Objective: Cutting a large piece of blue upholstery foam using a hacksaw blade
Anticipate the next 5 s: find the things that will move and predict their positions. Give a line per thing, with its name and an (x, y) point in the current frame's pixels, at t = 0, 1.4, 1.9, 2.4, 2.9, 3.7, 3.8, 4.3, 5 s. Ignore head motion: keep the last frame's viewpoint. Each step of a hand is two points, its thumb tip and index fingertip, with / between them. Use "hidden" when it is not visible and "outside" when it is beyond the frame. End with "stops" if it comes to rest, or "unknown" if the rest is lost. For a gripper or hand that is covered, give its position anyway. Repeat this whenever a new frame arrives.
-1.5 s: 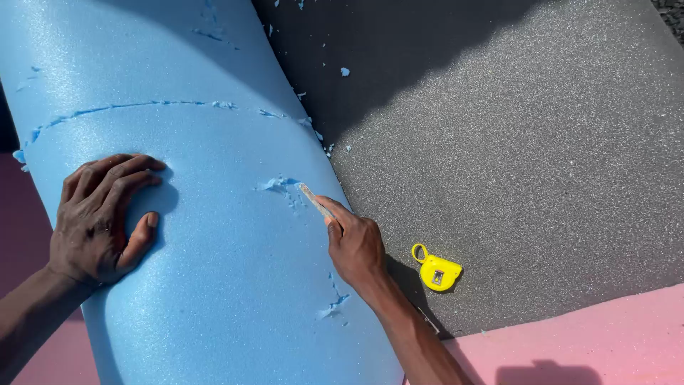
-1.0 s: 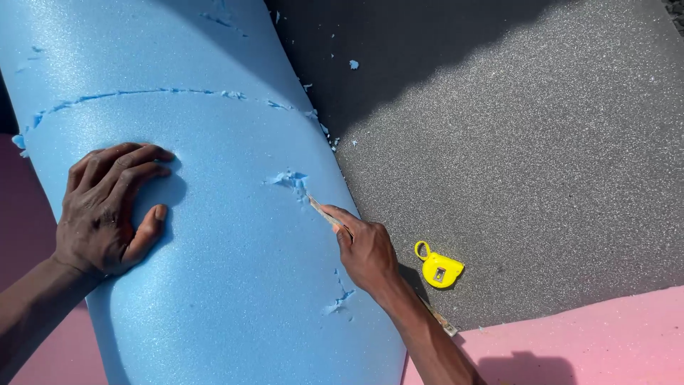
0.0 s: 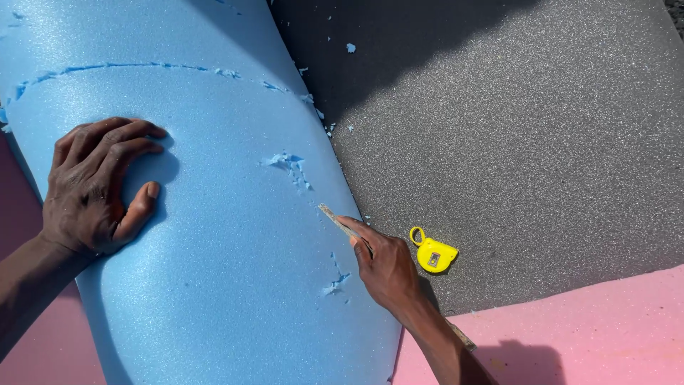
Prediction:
hacksaw blade: (392, 273) (413, 318) (376, 237) (414, 317) (422, 334) (401, 297) (411, 319) (415, 322) (426, 287)
right hand: (357, 240)/(339, 215) (377, 289)/(355, 262) (336, 206)/(319, 182) (376, 289)/(356, 261) (384, 311)/(361, 285) (358, 265)/(340, 240) (370, 290)/(351, 263) (370, 290)/(350, 264) (411, 306)/(371, 277)

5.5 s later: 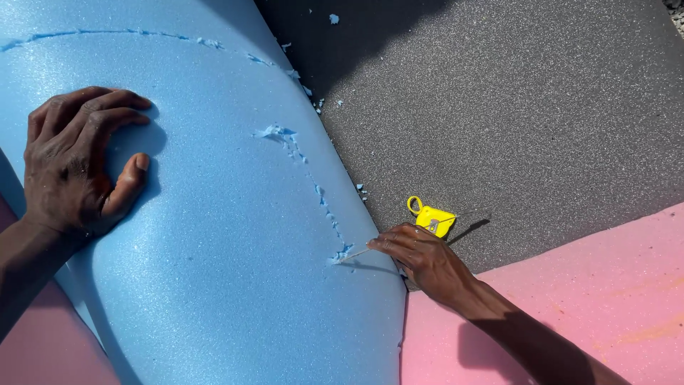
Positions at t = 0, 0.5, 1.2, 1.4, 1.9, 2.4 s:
hacksaw blade: (400, 237) (427, 217) (399, 236) (424, 221) (452, 209) (411, 315)
right hand: (415, 254)/(369, 241) (427, 234)/(388, 224) (398, 255)/(359, 246) (423, 241)/(380, 234) (442, 228)/(398, 220) (380, 264)/(366, 261)

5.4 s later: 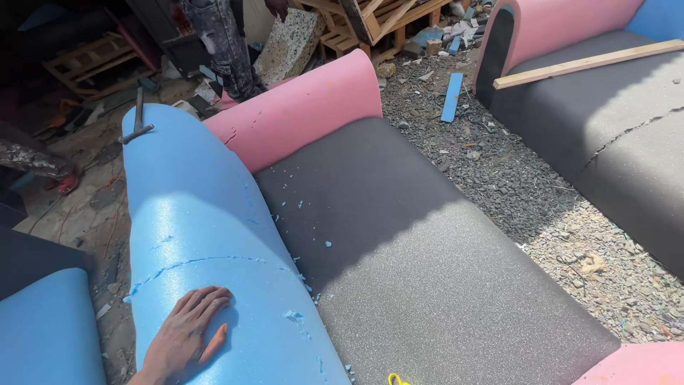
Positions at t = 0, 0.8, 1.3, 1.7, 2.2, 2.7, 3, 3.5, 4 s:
hacksaw blade: hidden hidden outside (347, 349) (344, 355) (347, 367) (354, 369) (355, 366) (358, 365)
left hand: (230, 323)/(233, 303) (270, 336)/(260, 321) (281, 356)/(273, 336) (277, 359)/(273, 339) (278, 358)/(274, 339) (278, 356)/(274, 338) (276, 356)/(275, 335) (276, 359)/(275, 337) (283, 360)/(278, 338)

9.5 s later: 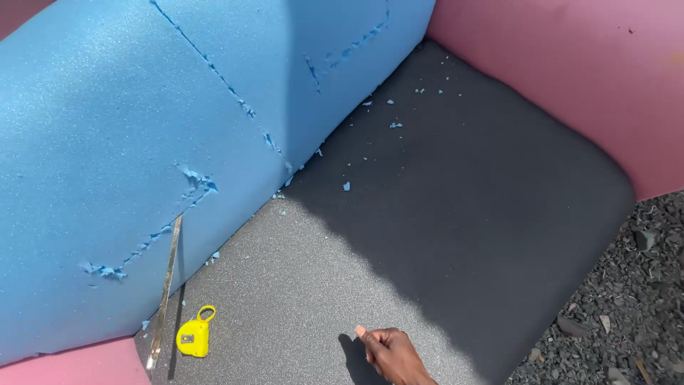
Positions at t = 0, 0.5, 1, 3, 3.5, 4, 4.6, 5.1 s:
hacksaw blade: (167, 289) (167, 289) (167, 289) (165, 304) (149, 312) (143, 317) (156, 317) (144, 322)

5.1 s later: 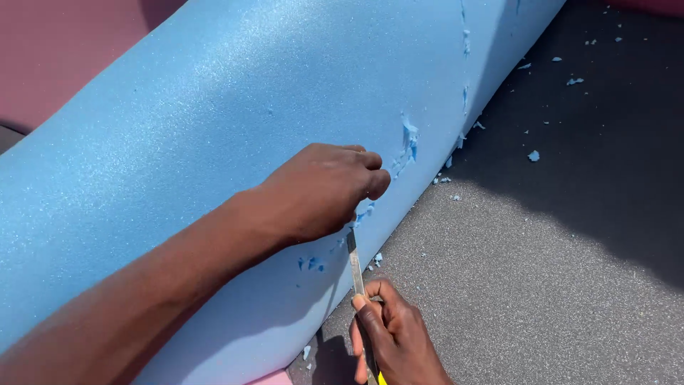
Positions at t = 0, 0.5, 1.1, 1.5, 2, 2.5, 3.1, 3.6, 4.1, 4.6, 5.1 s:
hacksaw blade: (362, 315) (372, 300) (374, 311) (373, 302) (369, 315) (371, 313) (383, 319) (390, 315) (388, 301) (388, 306) (433, 294)
left hand: (340, 195)/(356, 199) (343, 198)/(342, 204) (347, 194)/(351, 203) (349, 192)/(353, 199) (349, 193)/(350, 200) (355, 190)/(354, 200) (363, 189)/(363, 201) (357, 190)/(362, 202) (365, 190)/(369, 200) (354, 191)/(362, 199) (353, 192)/(353, 193)
right hand: (354, 294)/(358, 316) (362, 285)/(364, 303) (364, 298)/(368, 316) (360, 286)/(363, 306) (344, 271)/(350, 291) (349, 285)/(358, 307) (335, 262)/(342, 279) (339, 272)/(357, 293) (336, 264)/(349, 282) (324, 265)/(336, 279) (432, 295)/(443, 317)

